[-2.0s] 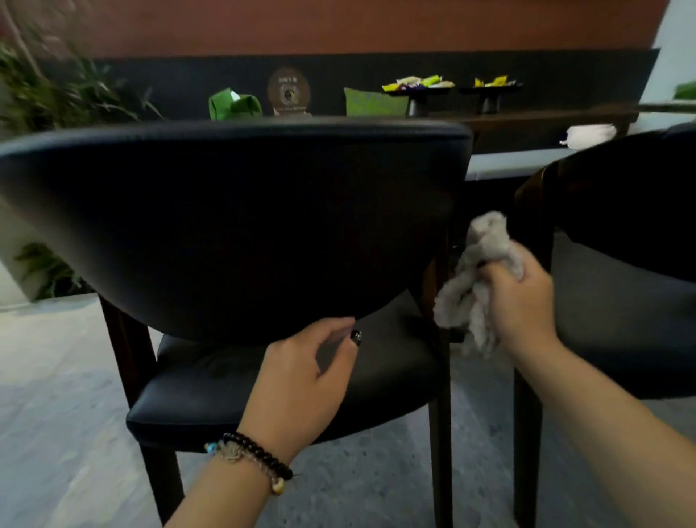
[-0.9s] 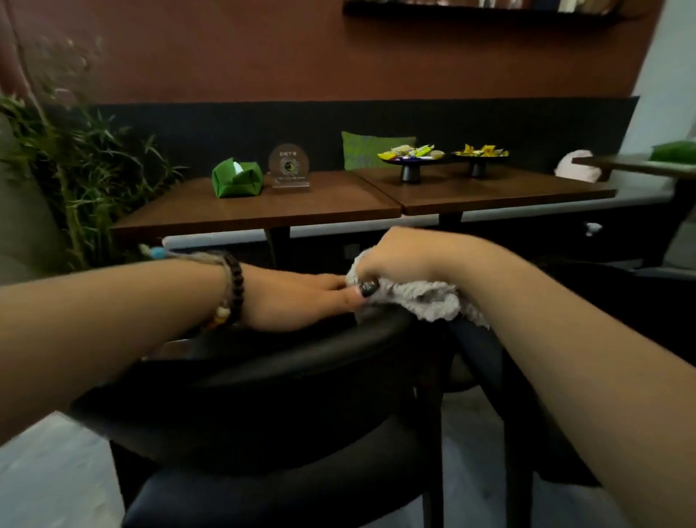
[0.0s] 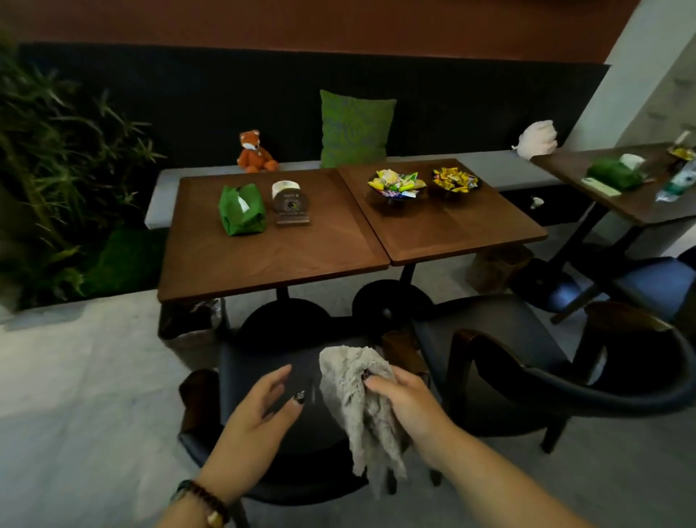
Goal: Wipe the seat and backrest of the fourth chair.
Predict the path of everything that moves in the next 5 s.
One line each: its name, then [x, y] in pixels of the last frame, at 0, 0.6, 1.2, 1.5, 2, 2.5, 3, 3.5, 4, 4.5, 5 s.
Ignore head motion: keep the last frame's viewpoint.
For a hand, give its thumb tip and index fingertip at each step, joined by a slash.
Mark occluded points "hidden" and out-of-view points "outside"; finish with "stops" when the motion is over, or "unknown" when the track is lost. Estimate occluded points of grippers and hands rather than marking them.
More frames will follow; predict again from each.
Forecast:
light grey cleaning cloth: [361, 408] [292, 359] [324, 296] [327, 316] [334, 420] [352, 424] [382, 426] [357, 377] [341, 354] [360, 371] [353, 392]
left hand: [299, 400]/[296, 367] [283, 344]/[279, 323] [321, 282]/[320, 273] [328, 301]/[330, 297] [329, 399]/[338, 414] [340, 425]/[336, 443] [377, 424]/[380, 436] [365, 375]/[365, 370] [335, 353]/[343, 344] [313, 344]/[319, 330] [310, 357]/[319, 330]
right hand: [364, 381]/[352, 374] [309, 325]/[301, 315] [395, 305]/[390, 302] [393, 344]/[398, 340] [363, 423]/[392, 430] [390, 419]/[415, 414] [423, 420]/[448, 416] [422, 411]/[456, 401] [343, 357]/[365, 339] [366, 371]/[367, 376] [335, 385]/[364, 377]

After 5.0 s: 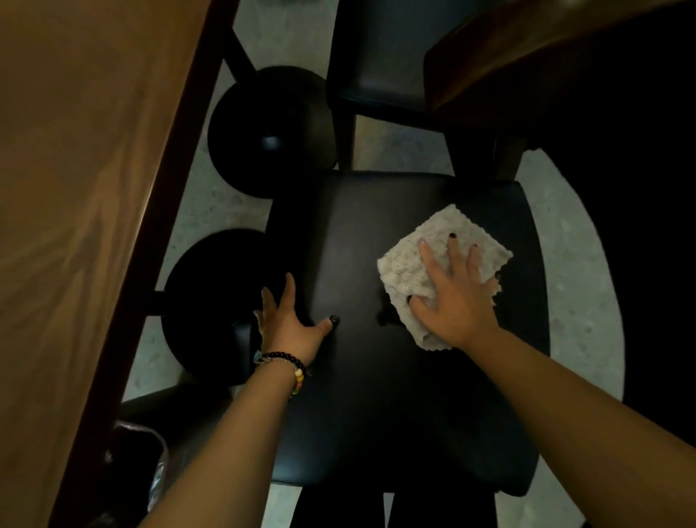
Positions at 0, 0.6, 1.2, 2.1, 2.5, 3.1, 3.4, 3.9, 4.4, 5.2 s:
light grey cleaning cloth: [440, 272] [402, 297] [401, 253] [320, 239] [355, 236] [384, 308] [482, 245] [438, 341] [441, 334] [458, 333]
left hand: [333, 317]/[286, 272] [332, 326]/[277, 273] [335, 327]/[275, 272] [322, 324]/[264, 281] [279, 346]/[261, 301] [323, 329]/[317, 276] [325, 327]/[319, 273] [355, 328]/[349, 275] [352, 347]/[340, 299] [415, 356]/[384, 354]
right hand: [407, 295]/[426, 238] [407, 342]/[371, 300] [399, 289]/[371, 262] [311, 270]/[286, 249] [352, 265]/[332, 233] [381, 332]/[361, 296] [465, 272]/[462, 234] [436, 343]/[418, 305] [412, 353]/[438, 316] [515, 326]/[493, 271]

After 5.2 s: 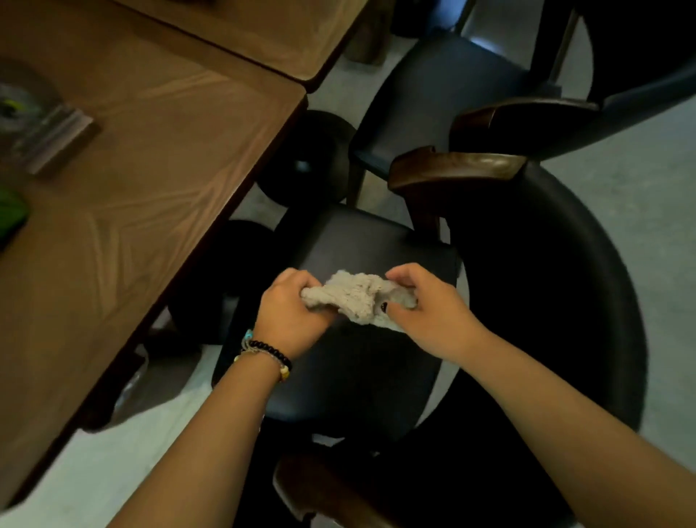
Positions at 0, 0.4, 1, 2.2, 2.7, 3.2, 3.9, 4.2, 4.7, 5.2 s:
light grey cleaning cloth: [359, 298] [340, 347] [344, 319] [271, 356] [266, 346] [252, 393] [276, 367] [288, 324] [318, 324] [278, 377]
left hand: [336, 306]/[320, 299] [341, 373]/[334, 359] [338, 339]/[333, 320] [259, 366]/[253, 347] [278, 360]/[276, 338] [258, 418]/[264, 389] [288, 377]/[300, 357] [302, 337]/[309, 312] [328, 337]/[343, 317] [282, 394]/[295, 369]
right hand: [385, 301]/[383, 273] [399, 385]/[391, 365] [393, 395]/[375, 364] [346, 468]/[328, 424] unknown

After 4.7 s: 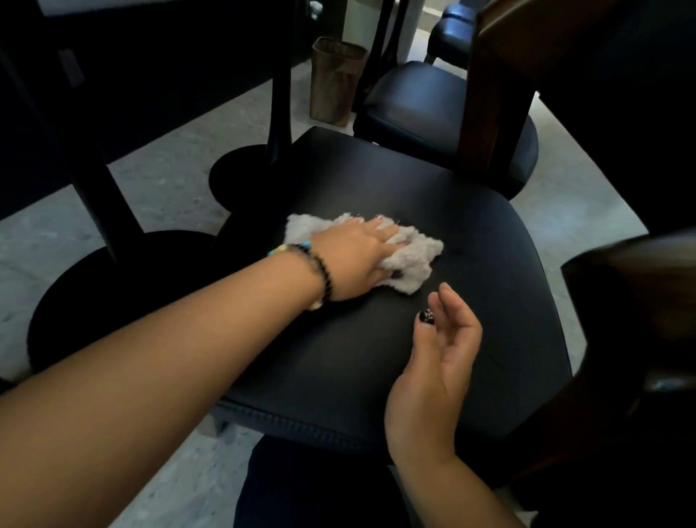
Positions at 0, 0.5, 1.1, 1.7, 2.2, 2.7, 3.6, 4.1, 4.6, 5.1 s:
light grey cleaning cloth: [372, 250] [321, 317] [156, 297] [133, 291] [193, 354] [295, 416] [562, 481] [552, 405] [522, 380] [505, 364]
left hand: [394, 266]/[416, 231] [331, 352]/[356, 301] [148, 308]/[167, 306] [133, 301]/[152, 303] [216, 360]/[212, 358] [302, 404]/[293, 402] [592, 502]/[557, 463] [560, 445]/[471, 395] [571, 432]/[511, 402] [555, 416]/[490, 391]
right hand: [424, 325]/[442, 288] [422, 316]/[444, 292] [314, 321]/[302, 306] [294, 366]/[288, 306] [327, 373]/[297, 328] [524, 523]/outside [675, 496]/[612, 430] [546, 382]/[539, 318] [512, 419]/[461, 389] [501, 379]/[461, 344]

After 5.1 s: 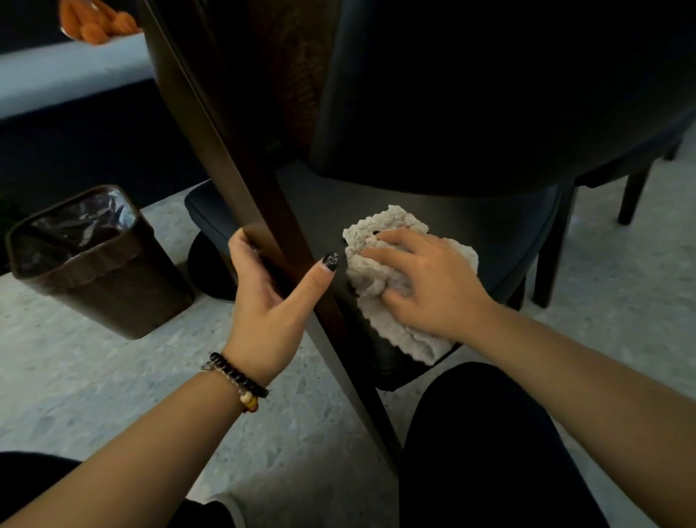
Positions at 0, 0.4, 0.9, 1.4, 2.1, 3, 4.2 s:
light grey cleaning cloth: [402, 281] [396, 245] [410, 234] [381, 283] [392, 314] [323, 311] [344, 313]
left hand: [332, 264]/[286, 229] [325, 262]/[287, 231] [329, 262]/[291, 225] [330, 249]/[289, 229] [246, 233]/[295, 224] [142, 140]/[242, 151] [208, 158]/[264, 166]
right hand: [384, 286]/[366, 252] [378, 262]/[369, 251] [378, 251]/[391, 198] [387, 289]/[366, 271] [387, 325]/[381, 284] [294, 349]/[268, 327] [313, 331]/[302, 289]

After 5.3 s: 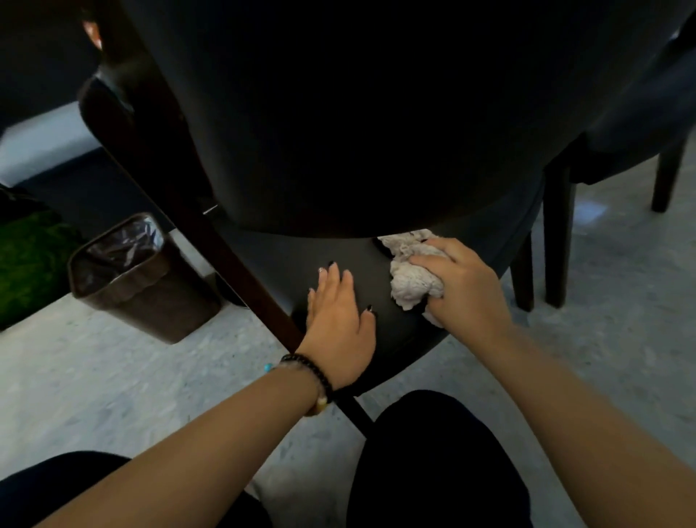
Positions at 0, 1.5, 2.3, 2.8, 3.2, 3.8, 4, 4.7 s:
light grey cleaning cloth: [415, 272] [457, 318] [536, 178] [545, 170] [547, 187] [573, 232] [580, 254] [547, 219]
left hand: [371, 305]/[347, 262] [372, 305]/[347, 300] [507, 230]/[507, 190] [506, 243]/[495, 200] [498, 268]/[498, 193] [475, 340]/[496, 250] [480, 364]/[489, 274] [482, 229]/[469, 203]
right hand: [433, 292]/[416, 262] [462, 315]/[452, 308] [544, 177]/[537, 171] [526, 163]/[538, 161] [524, 178]/[523, 178] [540, 224]/[535, 220] [544, 248]/[535, 246] [544, 244]/[547, 203]

